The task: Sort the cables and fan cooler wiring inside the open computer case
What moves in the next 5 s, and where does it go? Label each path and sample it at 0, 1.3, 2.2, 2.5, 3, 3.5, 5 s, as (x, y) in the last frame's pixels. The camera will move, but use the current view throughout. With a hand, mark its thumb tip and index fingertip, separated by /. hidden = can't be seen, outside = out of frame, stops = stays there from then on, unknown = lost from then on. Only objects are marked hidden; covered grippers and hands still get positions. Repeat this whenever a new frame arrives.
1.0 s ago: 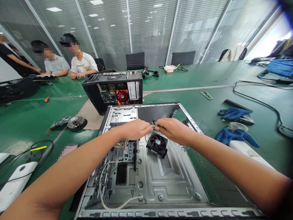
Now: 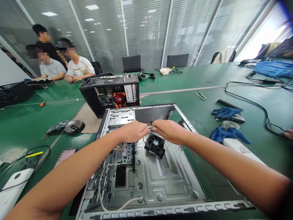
right hand: (154, 128)/(155, 131) (153, 130)/(159, 135) (153, 130)/(158, 134) (153, 130)/(160, 136) stops

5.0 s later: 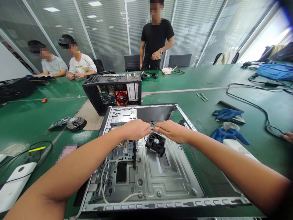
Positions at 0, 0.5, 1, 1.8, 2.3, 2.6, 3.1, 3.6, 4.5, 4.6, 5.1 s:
right hand: (155, 128)/(161, 135) (155, 130)/(162, 135) (155, 127)/(161, 134) (155, 128)/(162, 134) (155, 128)/(163, 134) (156, 128)/(163, 134) (156, 129)/(164, 134) (156, 128)/(162, 135) (156, 132)/(156, 134) stops

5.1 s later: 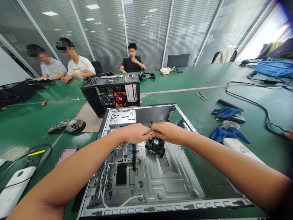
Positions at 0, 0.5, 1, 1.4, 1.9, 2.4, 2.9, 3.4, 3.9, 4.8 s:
bundle of beige cables: (151, 133) (153, 136) (154, 137) (156, 138) (154, 134) (151, 132) (150, 131) stops
right hand: (153, 134)/(155, 135) (155, 139)/(157, 139) (155, 142)/(158, 144) (156, 144)/(165, 146) (156, 139)/(154, 136) (153, 133)/(155, 134) stops

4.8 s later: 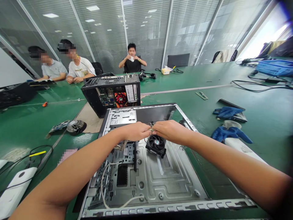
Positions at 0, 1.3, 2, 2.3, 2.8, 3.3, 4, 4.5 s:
right hand: (153, 132)/(157, 133) (154, 134)/(158, 138) (154, 138)/(158, 140) (153, 136)/(158, 140) (153, 135)/(158, 140) (153, 135)/(160, 140) stops

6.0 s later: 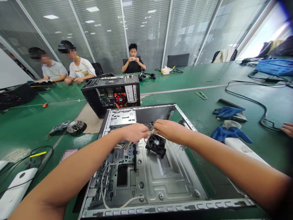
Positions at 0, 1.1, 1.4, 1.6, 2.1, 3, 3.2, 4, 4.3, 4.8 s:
bundle of beige cables: (151, 131) (151, 133) (147, 137) (145, 136) (148, 133) (150, 134) (151, 136) (149, 135) stops
right hand: (156, 131)/(155, 132) (152, 134)/(158, 140) (152, 138)/(154, 141) (152, 137)/(150, 137) (150, 136)/(153, 136) (150, 135)/(157, 142) (151, 140)/(154, 140) (149, 136)/(156, 144) (148, 136)/(156, 144) (149, 137)/(152, 136)

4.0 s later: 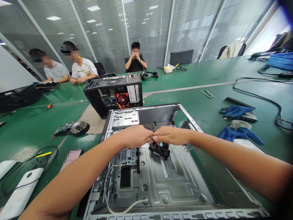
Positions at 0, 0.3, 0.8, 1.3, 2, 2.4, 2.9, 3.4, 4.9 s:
bundle of beige cables: (152, 137) (152, 137) (153, 136) (152, 134) (150, 133) (151, 133) (152, 134) (152, 133) (151, 131)
left hand: (153, 140)/(147, 142) (152, 140)/(147, 141) (152, 137)/(148, 139) (153, 137)/(146, 140) (152, 137)/(146, 141) (152, 135)/(146, 138) (156, 136)/(148, 139) (152, 136)/(149, 138) (151, 134)/(146, 136)
right hand: (154, 138)/(160, 147) (152, 139)/(160, 146) (153, 139)/(156, 138) (153, 136)/(156, 138) (154, 135)/(157, 136) (154, 135)/(157, 137) (154, 136)/(158, 137) (155, 135)/(157, 137) (152, 132)/(158, 138)

